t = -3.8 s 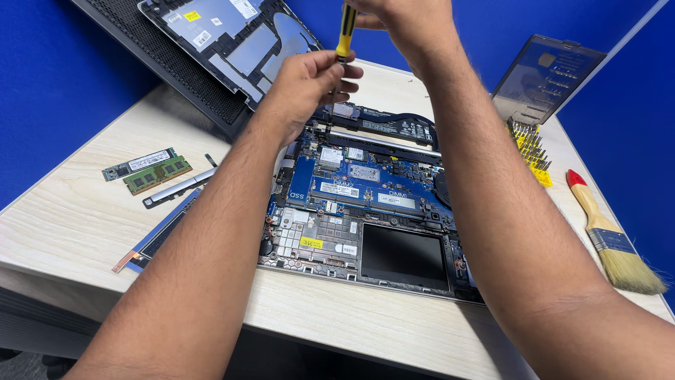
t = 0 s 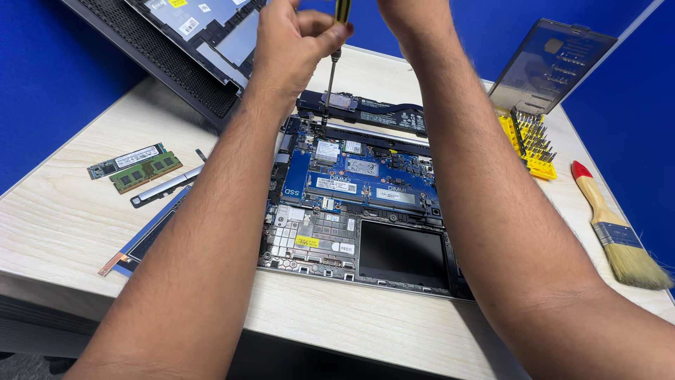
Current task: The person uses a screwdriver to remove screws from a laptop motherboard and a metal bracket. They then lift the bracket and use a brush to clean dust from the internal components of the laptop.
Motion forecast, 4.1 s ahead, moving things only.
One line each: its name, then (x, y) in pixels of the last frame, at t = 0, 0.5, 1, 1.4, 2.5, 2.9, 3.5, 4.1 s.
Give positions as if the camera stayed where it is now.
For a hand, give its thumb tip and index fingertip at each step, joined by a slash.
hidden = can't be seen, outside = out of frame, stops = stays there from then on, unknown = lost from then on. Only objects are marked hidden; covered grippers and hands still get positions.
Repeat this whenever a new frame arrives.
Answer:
yellow and black screwdriver: (339, 32) (335, 27) (335, 30) (333, 29) (332, 35) (364, 8) (389, 35) (383, 49)
left hand: (348, 30)/(327, 1) (349, 29)/outside (345, 33)/(321, 12) (353, 32)/(321, 2) (330, 25)/(315, 21) (331, 84)/(338, 76) (313, 112)/(324, 112) (316, 135)/(321, 128)

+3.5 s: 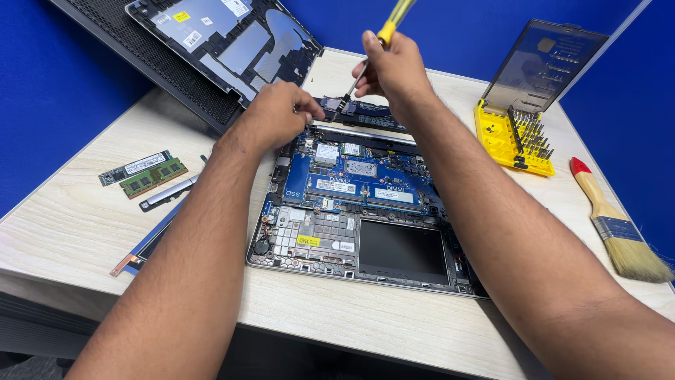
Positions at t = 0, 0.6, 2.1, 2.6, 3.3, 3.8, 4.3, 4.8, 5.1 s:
yellow and black screwdriver: (383, 40) (378, 54) (364, 61) (364, 62) (367, 59) (397, 46) (478, 47) (621, 117) (655, 139)
left hand: (313, 116)/(323, 115) (317, 137)/(321, 131) (316, 137)/(316, 134) (318, 139)/(316, 134) (318, 137)/(317, 134) (337, 140)/(333, 124) (392, 138)/(390, 128) (505, 198)/(505, 191) (508, 208)/(512, 202)
right hand: (369, 34)/(369, 48) (361, 56)/(366, 62) (347, 67)/(349, 75) (348, 68)/(350, 78) (351, 66)/(353, 76) (379, 51)/(377, 63) (453, 48)/(451, 61) (592, 117)/(591, 125) (625, 140)/(624, 145)

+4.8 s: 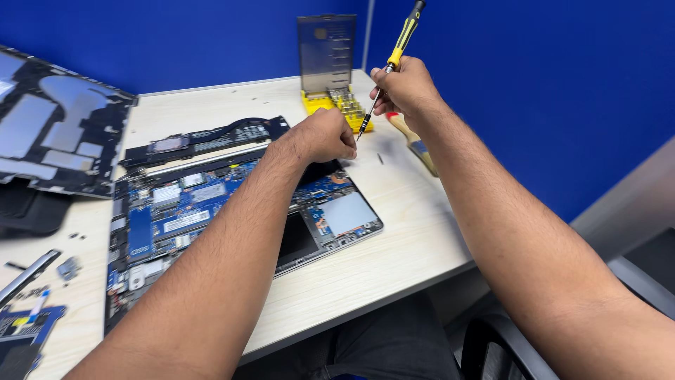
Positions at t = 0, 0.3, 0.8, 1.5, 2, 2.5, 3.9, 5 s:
yellow and black screwdriver: (392, 63) (420, 71) (408, 67) (290, 107) (282, 134) (276, 144) (283, 141) (291, 126)
left hand: (349, 158)/(349, 152) (359, 165)/(361, 159) (335, 140)/(336, 131) (178, 182)/(178, 174) (200, 202)/(201, 195) (211, 199)/(203, 201) (213, 198)/(219, 185) (229, 208)/(210, 216)
right hand: (375, 70)/(378, 76) (404, 80)/(406, 83) (391, 74)/(395, 80) (274, 105)/(284, 116) (284, 136)/(278, 145) (293, 132)/(279, 150) (279, 148)/(272, 148) (294, 127)/(289, 137)

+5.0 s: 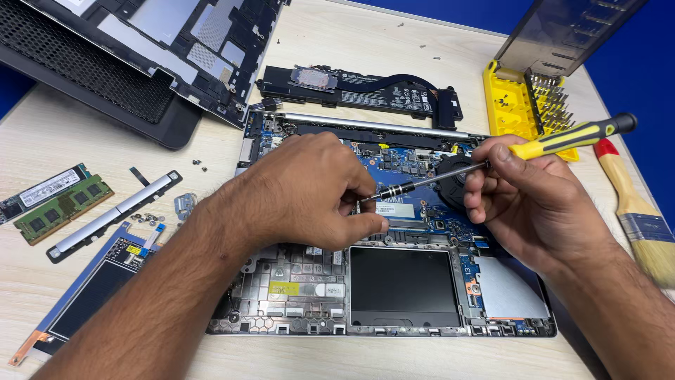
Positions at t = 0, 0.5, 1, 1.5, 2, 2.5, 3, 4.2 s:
yellow and black screwdriver: (512, 155) (509, 154) (514, 152) (517, 151) (581, 112) (588, 78) (441, 107) (464, 126)
left hand: (373, 228)/(343, 223) (276, 121)/(287, 123) (280, 133)/(288, 128) (278, 129)/(286, 129) (283, 129)/(288, 122) (360, 147)/(356, 137) (350, 154)/(349, 139) (353, 148)/(350, 143)
right hand: (503, 151)/(481, 157) (499, 147)/(481, 153) (504, 146)/(486, 153) (506, 145)/(490, 151) (582, 91)/(554, 114) (578, 55)/(546, 89) (417, 134)/(422, 121) (450, 160)/(437, 136)

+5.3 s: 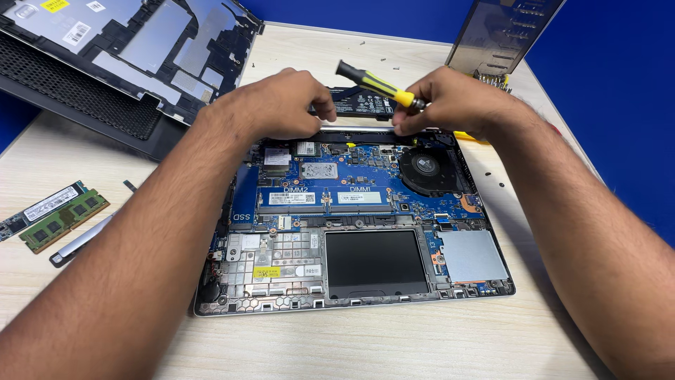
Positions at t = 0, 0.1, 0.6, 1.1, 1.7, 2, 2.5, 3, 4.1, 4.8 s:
yellow and black screwdriver: (410, 101) (393, 105) (352, 118) (346, 116) (350, 109) (382, 98) (496, 171) (492, 187) (483, 191) (487, 175)
left hand: (307, 126)/(325, 121) (306, 127)/(319, 122) (254, 144)/(264, 134) (257, 137)/(264, 136) (249, 134)/(266, 143) (258, 132)/(271, 137) (299, 146)/(299, 147) (305, 151)/(303, 150) (313, 151)/(309, 148) (329, 157)/(323, 153)
right hand: (397, 134)/(396, 121) (384, 140)/(382, 128) (355, 149)/(357, 134) (352, 151)/(355, 137) (346, 141)/(358, 137) (379, 107)/(384, 115) (489, 174)/(493, 173) (486, 197)/(500, 195) (483, 183)/(491, 183) (493, 187)/(509, 185)

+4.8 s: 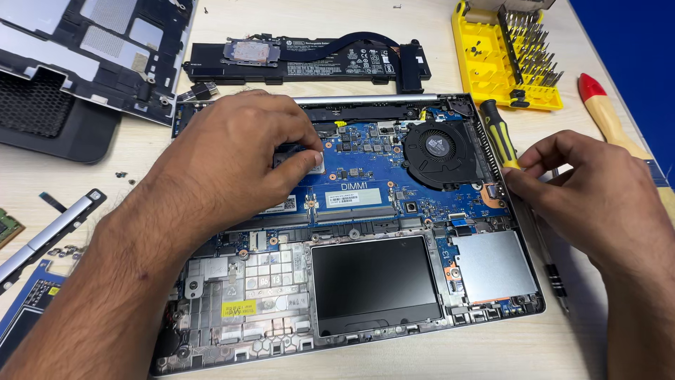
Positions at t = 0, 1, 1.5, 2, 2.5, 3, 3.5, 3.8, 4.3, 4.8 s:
yellow and black screwdriver: (515, 175) (517, 177) (513, 187) (518, 230) stops
left hand: (314, 157)/(307, 150) (303, 147)/(295, 139) (275, 132)/(272, 128) (276, 139)/(271, 132) (267, 135)/(265, 125) (268, 128)/(263, 121) (255, 117)/(252, 111) (237, 105)/(237, 102) (222, 94)/(220, 91) (223, 92)/(221, 89)
right hand: (514, 182)/(532, 179) (514, 186)/(532, 182) (503, 194)/(525, 185) (464, 161)/(480, 154) (354, 182)/(352, 168) (362, 220)/(355, 212) (340, 239)/(339, 220) (346, 235)/(342, 218) (339, 233)/(345, 216) (345, 231)/(345, 212)

